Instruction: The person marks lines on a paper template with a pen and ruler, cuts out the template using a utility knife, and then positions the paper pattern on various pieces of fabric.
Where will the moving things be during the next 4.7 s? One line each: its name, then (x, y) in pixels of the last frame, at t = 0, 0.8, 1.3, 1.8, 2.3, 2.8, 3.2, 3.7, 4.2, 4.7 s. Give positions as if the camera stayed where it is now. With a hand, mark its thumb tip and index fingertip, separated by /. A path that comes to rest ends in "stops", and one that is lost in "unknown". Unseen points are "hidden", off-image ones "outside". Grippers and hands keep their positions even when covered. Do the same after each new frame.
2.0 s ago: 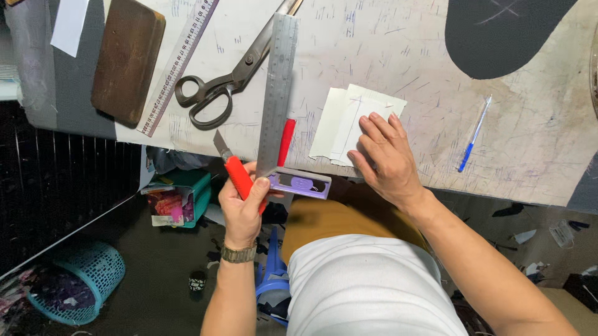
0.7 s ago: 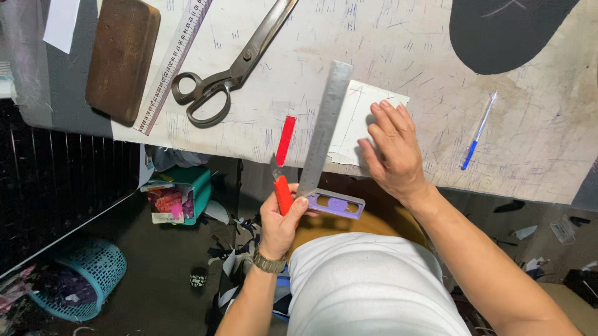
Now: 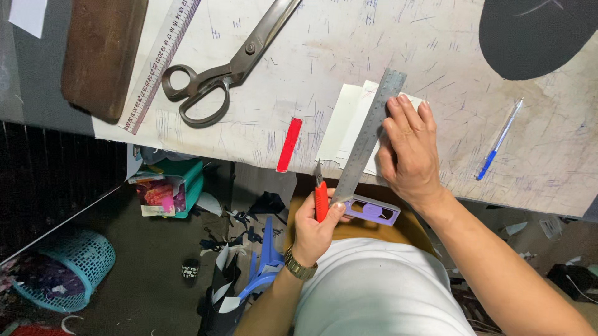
left hand: (340, 204)/(337, 193) (337, 200)/(335, 185) stops

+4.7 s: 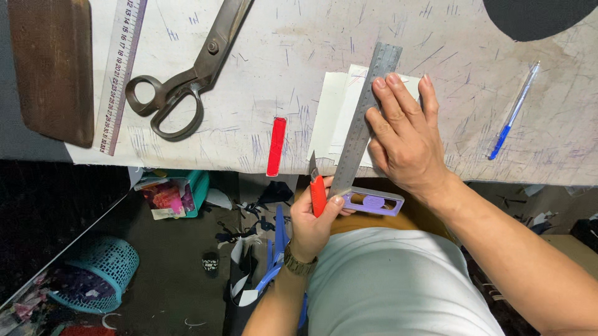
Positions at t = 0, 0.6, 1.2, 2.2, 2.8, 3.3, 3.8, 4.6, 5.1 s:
red utility knife: (317, 191) (316, 190) (332, 143) (338, 176) (312, 203) outside (268, 115) outside outside
steel try square with purple handle: (358, 133) (357, 133) (356, 134) (356, 134) (362, 135) outside outside stops
white paper sheet with pen lines: (368, 125) (368, 125) (368, 125) (368, 125) (385, 140) (378, 135) (346, 131) outside outside
left hand: (340, 197)/(335, 179) (339, 196)/(333, 178) (336, 166)/(326, 133) (337, 197)/(332, 165) (338, 200)/(325, 199) (172, 35)/(151, 25) (302, 117)/(301, 131) outside outside
right hand: (375, 126)/(366, 112) (371, 128)/(366, 111) (356, 134)/(367, 111) (361, 131)/(372, 114) (380, 133)/(393, 103) (369, 177)/(376, 159) (363, 167)/(348, 154) outside outside

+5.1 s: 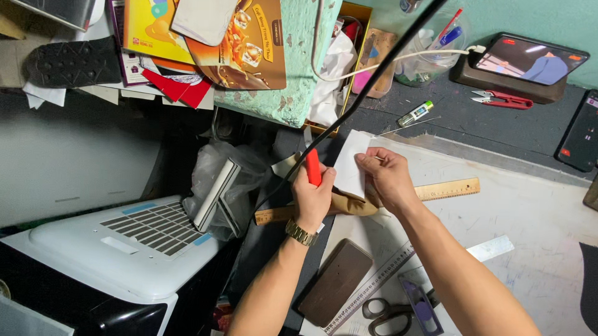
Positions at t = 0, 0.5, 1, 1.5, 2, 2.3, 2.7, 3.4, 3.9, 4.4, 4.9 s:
red utility knife: (312, 163) (312, 178) (269, 159) (233, 66) (222, 76) (223, 99) (409, 330) outside (410, 307) outside outside
steel try square with purple handle: (472, 257) (472, 257) (472, 257) (472, 257) (472, 257) (472, 257) (472, 257) (472, 257) (441, 275) (467, 309) outside
white paper sheet with pen lines: (353, 164) (345, 171) (386, 46) (300, 24) (282, 53) (286, 52) hidden hidden hidden hidden hidden
tan fabric piece: (341, 194) (331, 204) (331, 204) (331, 204) (331, 204) (331, 204) (331, 204) (331, 204) (331, 204) (331, 204) hidden
yellow and orange booklet: (207, 39) (207, 39) (207, 39) outside outside (192, 36) hidden hidden hidden hidden hidden
left hand: (333, 170)/(327, 169) (327, 186)/(324, 180) (282, 152)/(273, 140) (216, 59)/(210, 57) (211, 57)/(213, 66) (232, 79)/(219, 73) (414, 335)/(408, 312) outside (429, 316)/(411, 323) outside outside
right hand: (359, 157)/(362, 158) (348, 161)/(357, 155) (396, 50)/(393, 74) (304, 22)/(325, 44) (290, 51)/(309, 63) (338, 67)/(344, 92) (557, 318)/(551, 324) outside outside outside outside

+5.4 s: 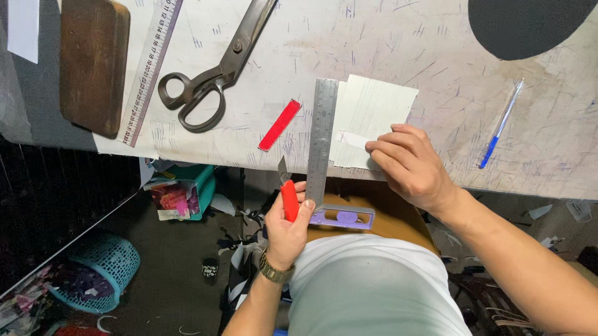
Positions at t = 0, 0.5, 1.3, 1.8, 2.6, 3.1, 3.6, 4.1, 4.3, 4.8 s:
red utility knife: (288, 195) (291, 192) (320, 196) stops
steel try square with purple handle: (320, 154) (320, 153) (356, 155) stops
left hand: (310, 200)/(305, 184) (310, 196)/(306, 181) (335, 199)/(334, 182) stops
right hand: (376, 154)/(371, 155) (375, 148)/(372, 151) (368, 144)/(364, 140) (363, 147)/(359, 143) stops

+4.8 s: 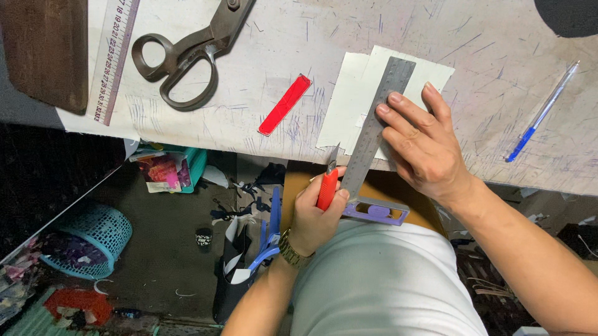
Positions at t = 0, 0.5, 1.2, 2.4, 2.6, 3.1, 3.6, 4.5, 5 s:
red utility knife: (328, 185) (328, 185) (327, 184) (351, 162) (352, 156) (355, 158) (320, 188) (240, 210) (266, 210)
steel try square with purple handle: (368, 141) (368, 141) (367, 140) (368, 141) (369, 141) (369, 138) (362, 143) (264, 136) (299, 133)
narrow white paper strip: hidden hidden hidden hidden hidden hidden hidden (414, 137) (440, 111)
left hand: (345, 192)/(345, 174) (343, 190)/(344, 172) (343, 190)/(344, 171) (345, 180)/(345, 148) (345, 174)/(346, 142) (347, 178)/(351, 145) (347, 200)/(337, 191) (277, 201)/(269, 202) (300, 200)/(293, 204)
right hand: (386, 136)/(381, 134) (386, 135)/(380, 134) (386, 137)/(380, 134) (370, 132)/(374, 128) (369, 131)/(376, 127) (369, 128)/(375, 125) (371, 138)/(377, 137) (381, 177)/(396, 158) (413, 144)/(425, 141)

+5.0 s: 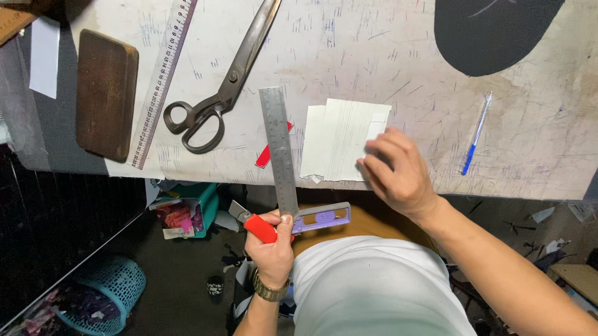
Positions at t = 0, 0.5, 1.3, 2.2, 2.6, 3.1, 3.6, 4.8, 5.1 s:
red utility knife: (258, 227) (269, 225) (260, 193) (267, 204) (265, 205) (288, 204) stops
steel try square with purple handle: (282, 163) (294, 164) (305, 136) (307, 152) (305, 152) (332, 157) stops
narrow white paper strip: (376, 135) (360, 143) (350, 138) (340, 142) (337, 142) hidden hidden hidden hidden
pale cream backing card: (344, 141) (335, 154) (347, 135) (337, 134) stops
left hand: (286, 218)/(281, 222) (295, 217)/(290, 221) (289, 191)/(284, 192) (293, 202)/(289, 204) (292, 203)/(287, 205) (311, 204)/(308, 204) stops
right hand: (361, 161)/(369, 158) (352, 160)/(364, 155) (350, 154)/(348, 152) (339, 147)/(336, 149) (337, 147)/(334, 148) (345, 138)/(340, 137) stops

